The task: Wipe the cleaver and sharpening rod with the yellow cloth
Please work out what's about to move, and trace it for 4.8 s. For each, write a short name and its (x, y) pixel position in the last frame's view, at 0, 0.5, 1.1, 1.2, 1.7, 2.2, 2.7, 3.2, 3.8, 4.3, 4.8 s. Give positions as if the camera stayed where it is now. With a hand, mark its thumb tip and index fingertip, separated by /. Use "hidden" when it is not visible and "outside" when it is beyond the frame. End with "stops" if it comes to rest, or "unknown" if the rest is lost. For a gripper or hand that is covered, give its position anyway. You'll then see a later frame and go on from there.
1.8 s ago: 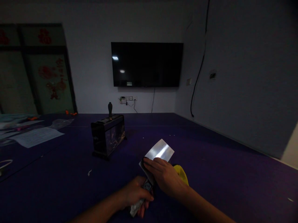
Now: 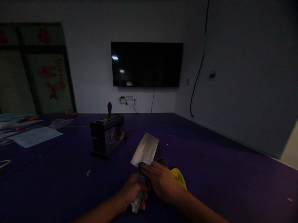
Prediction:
steel cleaver: (144, 159) (145, 158) (145, 160) (146, 161) (148, 161) (150, 160) (150, 163) (150, 165) (152, 165) (150, 162) (146, 161)
yellow and dark grey cloth: (177, 177) (177, 177) (175, 180) (180, 177) (179, 177) (177, 176) (179, 178) (166, 188) (167, 184) (170, 184) (171, 185)
left hand: (150, 187)/(149, 187) (150, 190)/(150, 192) (151, 190)/(150, 186) (151, 191)/(151, 187) (152, 194)/(152, 189) (154, 195)/(152, 194) (153, 197)/(153, 193) (152, 199)/(152, 193) (154, 199)/(152, 193) (154, 195)/(152, 192) (152, 191)/(151, 186)
right hand: (150, 178)/(139, 171) (150, 177)/(139, 169) (161, 165)/(151, 156) (156, 169)/(146, 161) (156, 168)/(145, 160) (150, 176)/(139, 167) (155, 168)/(145, 160) (160, 163)/(150, 154) (165, 159)/(155, 149) (156, 168)/(146, 161) (157, 170)/(147, 164)

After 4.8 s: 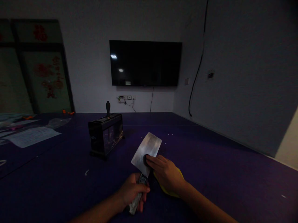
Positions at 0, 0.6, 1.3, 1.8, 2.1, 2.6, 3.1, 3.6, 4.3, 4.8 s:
steel cleaver: (145, 160) (147, 162) (150, 165) (152, 166) (152, 167) (152, 166) (142, 160) (141, 156) (147, 157) (145, 155)
yellow and dark grey cloth: (169, 183) (166, 184) (166, 184) (169, 179) (171, 181) (172, 176) (170, 174) stops
left hand: (150, 190)/(149, 186) (151, 194)/(150, 188) (152, 200)/(151, 192) (152, 202)/(151, 194) (152, 203)/(151, 196) (152, 202)/(151, 194) (142, 174)/(147, 182) (145, 172)/(147, 175) (147, 175)/(137, 172) (143, 172)/(142, 174)
right hand: (156, 169)/(145, 163) (161, 163)/(151, 156) (160, 162)/(150, 155) (168, 154)/(159, 145) (158, 160)/(148, 154) (172, 151)/(165, 142) (171, 154)/(163, 144) (170, 155)/(162, 145) (169, 156)/(161, 145) (168, 156)/(160, 146)

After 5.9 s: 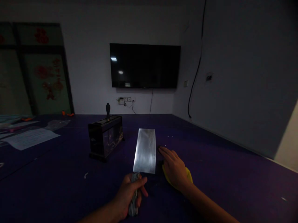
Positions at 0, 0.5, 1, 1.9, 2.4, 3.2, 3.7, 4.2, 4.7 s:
steel cleaver: (144, 159) (145, 158) (143, 158) (140, 158) stops
yellow and dark grey cloth: (169, 175) (166, 176) (179, 172) (178, 174) stops
left hand: (146, 177)/(142, 180) (146, 175)/(141, 188) (144, 172)/(140, 189) (141, 169)/(137, 189) (139, 167)/(136, 186) (140, 168)/(136, 189) (141, 170)/(136, 190) (142, 171)/(137, 190) (142, 172)/(136, 189)
right hand: (167, 159)/(157, 150) (166, 162)/(158, 154) (160, 166)/(150, 160) (159, 169)/(148, 164) (158, 174)/(147, 171) (158, 173)/(148, 170) (158, 175)/(148, 174) (158, 175)/(148, 172) (158, 174)/(149, 170)

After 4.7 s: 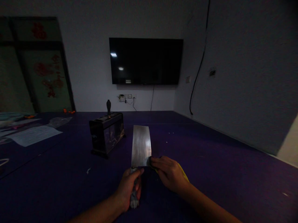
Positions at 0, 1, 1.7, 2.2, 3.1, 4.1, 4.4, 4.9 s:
left hand: (143, 168)/(138, 184) (143, 167)/(139, 182) (144, 168)/(140, 182) (144, 168)/(139, 181) (143, 169)/(138, 184) (143, 167)/(140, 179) stops
right hand: (160, 169)/(150, 166) (159, 172)/(149, 170) (158, 173)/(149, 171) (159, 174)/(149, 171) (159, 169)/(150, 166) (157, 176)/(148, 173) (161, 176)/(153, 172) (157, 173)/(146, 170)

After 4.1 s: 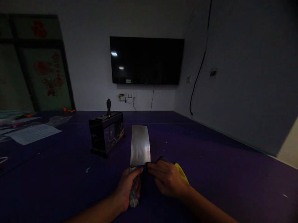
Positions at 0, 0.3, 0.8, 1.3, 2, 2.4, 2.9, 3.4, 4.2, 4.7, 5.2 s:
right hand: (157, 176)/(147, 173) (161, 176)/(152, 172) (156, 173)/(146, 170) (156, 172)/(145, 170) (155, 175)/(147, 174) (156, 176)/(147, 174) (156, 176)/(149, 176) (156, 175)/(149, 176) (157, 173)/(150, 175) stops

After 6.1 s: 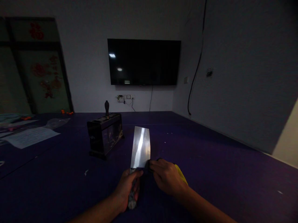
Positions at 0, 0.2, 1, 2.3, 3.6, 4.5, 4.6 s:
steel cleaver: (140, 155) (141, 156) (142, 156) (142, 156) (148, 160) stops
yellow and dark grey cloth: (179, 173) (179, 172) (180, 171) (180, 171) (170, 177) stops
left hand: (143, 171)/(138, 181) (143, 171)/(138, 183) (143, 173)/(140, 182) (143, 171)/(138, 183) (147, 178)/(144, 182) (147, 179)/(143, 186) (147, 179)/(143, 187)
right hand: (156, 172)/(150, 174) (156, 168)/(151, 171) (157, 170)/(149, 169) (158, 167)/(147, 161) (166, 155)/(158, 148) stops

